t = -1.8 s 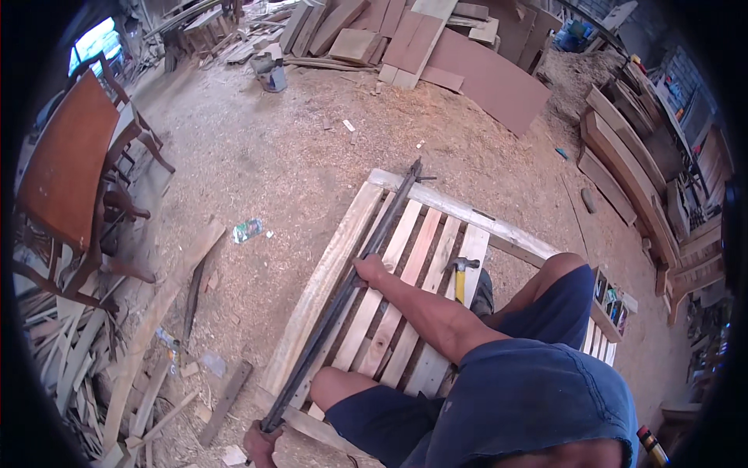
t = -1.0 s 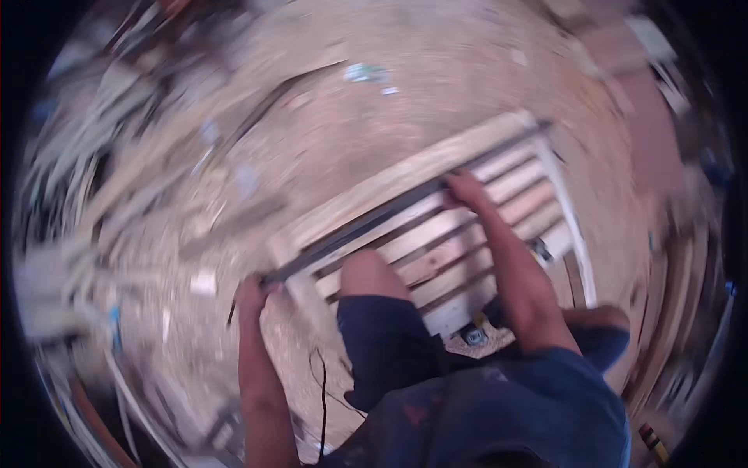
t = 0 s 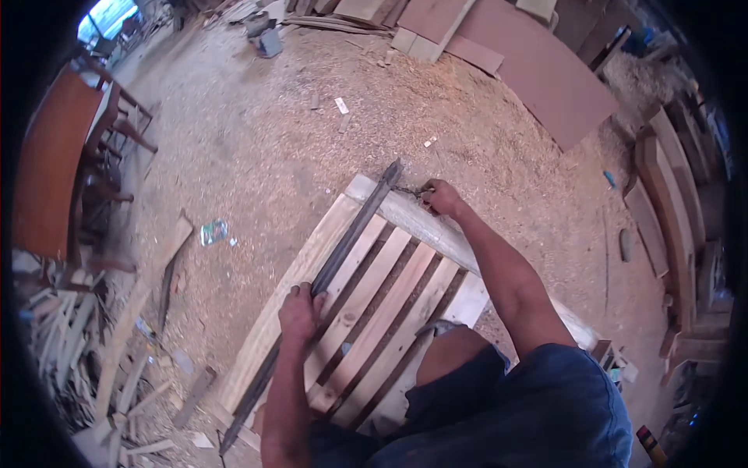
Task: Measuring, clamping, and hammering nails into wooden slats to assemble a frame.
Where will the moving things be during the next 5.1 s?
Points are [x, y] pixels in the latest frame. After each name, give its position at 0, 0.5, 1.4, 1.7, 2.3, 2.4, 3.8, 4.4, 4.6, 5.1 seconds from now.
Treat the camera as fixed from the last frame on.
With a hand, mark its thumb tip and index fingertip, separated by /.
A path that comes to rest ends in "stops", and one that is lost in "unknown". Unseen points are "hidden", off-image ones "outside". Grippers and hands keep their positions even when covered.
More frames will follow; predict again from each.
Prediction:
long metal bar clamp: [324, 278] [348, 245] [416, 162] [414, 159] [382, 195] [380, 195] [284, 379] [247, 404] [252, 388] [248, 403]
metal clamp pin: [409, 191] [414, 174] [421, 158] [419, 156] [392, 155] [390, 154] hidden hidden hidden hidden
left hand: [320, 295]/[308, 292] [347, 257]/[335, 259] [417, 159]/[410, 158] [414, 160]/[409, 158] [403, 162]/[398, 158] [399, 163]/[395, 159] outside [224, 462]/[229, 458] [208, 462]/[207, 459] outside
right hand: [422, 191]/[426, 192] [431, 173]/[435, 174] [431, 158]/[429, 154] [429, 155]/[430, 154] [415, 146]/[415, 140] [414, 146]/[413, 138] [317, 267]/[309, 242] [240, 404]/[229, 368] stops

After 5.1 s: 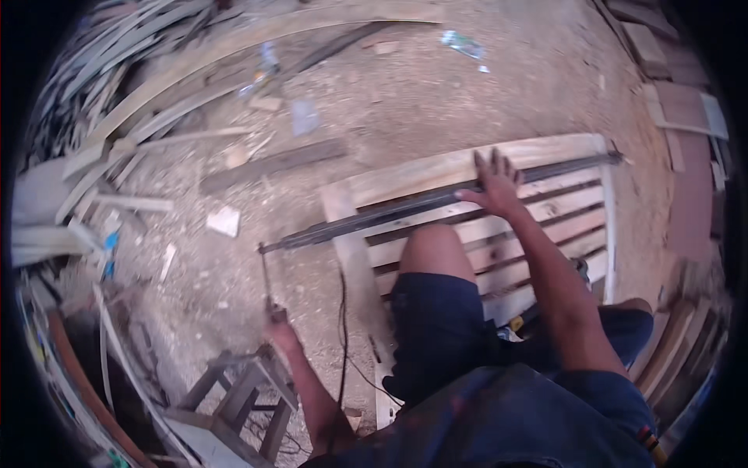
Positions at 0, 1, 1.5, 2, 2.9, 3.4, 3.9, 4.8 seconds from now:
long metal bar clamp: [442, 197] [505, 170] [505, 160] [505, 162] [474, 169] [450, 195] [467, 177] [522, 163]
left hand: [273, 313]/[259, 303] [261, 225]/[261, 237] [237, 188]/[238, 195] [217, 250]/[223, 249] [265, 262]/[247, 260] [257, 235]/[261, 238] [228, 167]/[239, 168] [207, 239]/[221, 243]
right hand: [453, 194]/[473, 148] [467, 181]/[489, 136] [521, 147]/[554, 159] [521, 154]/[551, 161] [489, 155]/[527, 163] [391, 213]/[411, 169] [371, 222]/[349, 173] [396, 224]/[375, 170]

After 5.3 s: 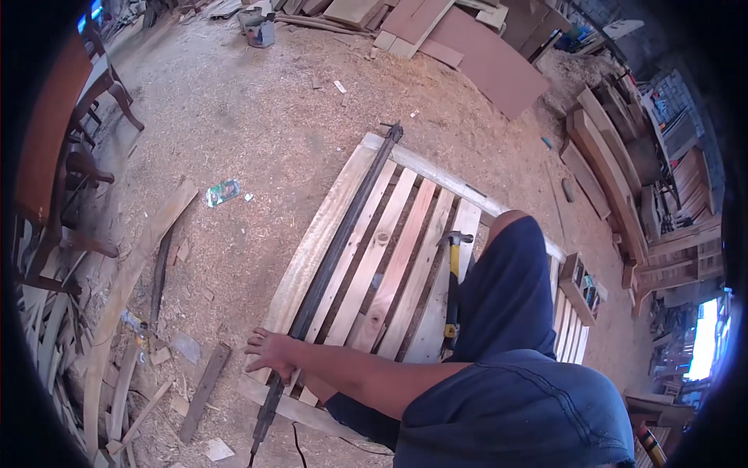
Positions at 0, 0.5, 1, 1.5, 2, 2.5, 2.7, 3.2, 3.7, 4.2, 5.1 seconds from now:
long metal bar clamp: [331, 257] [331, 264] [321, 321] [314, 332] [307, 299] [330, 274] [335, 269] [328, 276] [332, 285] [339, 238] [363, 212]
yellow-handled claw hammer: [453, 276] [453, 276] [453, 276] [453, 276] [453, 276] [453, 276] [453, 276] [453, 276] [453, 276] [470, 271] [515, 164]
left hand: outside outside [286, 450]/[286, 459] [251, 460]/[259, 458] [184, 430]/[190, 428] [188, 429]/[199, 435] [191, 428]/[203, 433] [215, 464]/[219, 458] outside/[215, 459] [214, 405]/[201, 403] [416, 145]/[405, 141]
right hand: [295, 386]/[250, 372] [288, 390]/[243, 376] [291, 404]/[248, 390] [289, 406]/[246, 391] [272, 418]/[229, 395] [282, 415]/[238, 387] [283, 401]/[240, 371] [284, 407]/[242, 379] [286, 415]/[247, 390] [477, 274]/[489, 276] [532, 165]/[526, 163]

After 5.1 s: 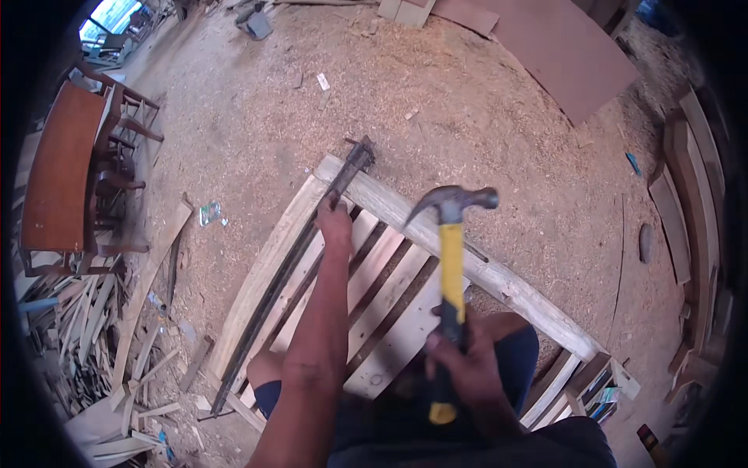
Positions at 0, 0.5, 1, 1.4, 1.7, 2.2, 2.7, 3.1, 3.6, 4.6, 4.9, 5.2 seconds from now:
yellow-handled claw hammer: [451, 287] [445, 276] [395, 244] [466, 142] [429, 217] [399, 198] [413, 215] [412, 224] [389, 230] [440, 277] stops
left hand: [343, 202]/[337, 193] [349, 209]/[343, 197] [337, 253]/[322, 232] unknown
right hand: [428, 338]/[433, 319] [435, 316]/[433, 299] [390, 270]/[401, 242] [460, 132]/[454, 133] [419, 225]/[421, 208] [363, 223]/[356, 182] [377, 231]/[369, 200] [366, 239]/[357, 212] [390, 252]/[385, 223] [590, 386]/[592, 387] stops

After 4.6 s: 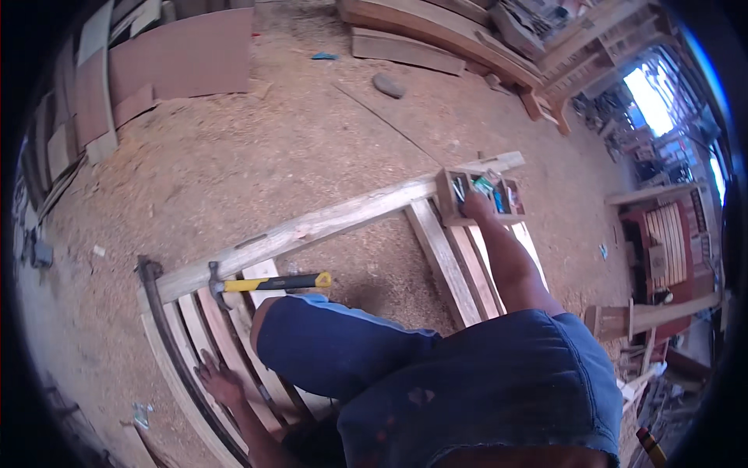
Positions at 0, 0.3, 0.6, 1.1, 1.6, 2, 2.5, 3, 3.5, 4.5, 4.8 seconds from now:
yellow-handled claw hammer: [263, 283] [263, 283] [263, 283] [263, 283] [263, 283] [263, 283] [261, 290] [230, 234] [211, 247] [161, 286] [152, 297]
bunch of nails: hidden hidden hidden [472, 200] [422, 198] [218, 327] [185, 378] [160, 408] [155, 367] [133, 332] [135, 331]
left hand: [219, 367]/[201, 352] [223, 383]/[203, 366] [222, 392]/[201, 375] [204, 363]/[197, 352] [195, 310]/[194, 294] [196, 315]/[215, 306] [172, 372]/[177, 366] [150, 404]/[148, 397] [144, 361]/[147, 354] [130, 324]/[130, 322] [133, 323]/[133, 321]
right hand: [464, 205]/[468, 204] [462, 206]/[466, 205] [462, 209]/[465, 209] [465, 199]/[471, 202] [419, 196]/[418, 199] [216, 338]/[221, 339] [259, 304]/[256, 286] [203, 256]/[193, 242] [176, 257]/[174, 252] [142, 291]/[129, 283] [136, 301]/[119, 295]

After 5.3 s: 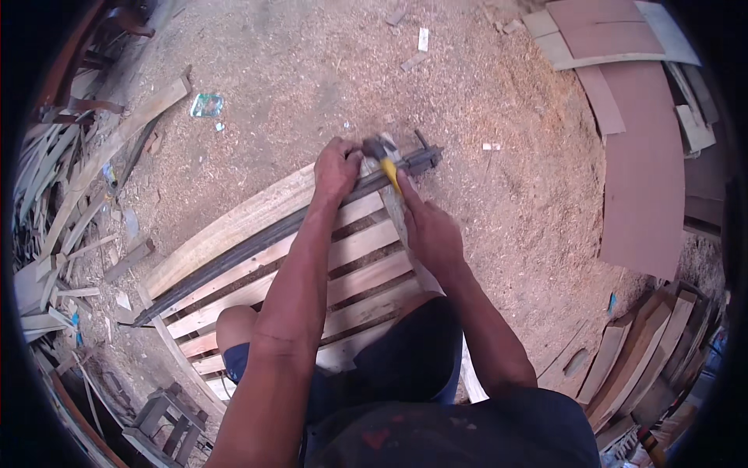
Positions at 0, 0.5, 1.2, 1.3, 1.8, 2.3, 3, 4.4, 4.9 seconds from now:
yellow-handled claw hammer: [394, 178] [436, 165] [375, 45] outside [362, 90] [369, 105] [351, 74] [376, 197] [386, 182]
bunch of nails: [353, 153] hidden hidden hidden hidden hidden hidden [269, 204] [276, 241]
left hand: [359, 155]/[355, 149] [337, 169]/[341, 155] [331, 177]/[298, 180] [332, 174]/[299, 176] [326, 165]/[299, 165] [325, 154]/[296, 153] [327, 147]/[299, 146] [268, 192]/[284, 183] [280, 220]/[284, 218]
right hand: [411, 213]/[409, 175] [429, 197]/[455, 130] [359, 51]/[369, 27] outside [349, 100]/[353, 104] [358, 105]/[344, 97] [342, 79]/[329, 65] [391, 205]/[398, 165] [394, 210]/[395, 170]

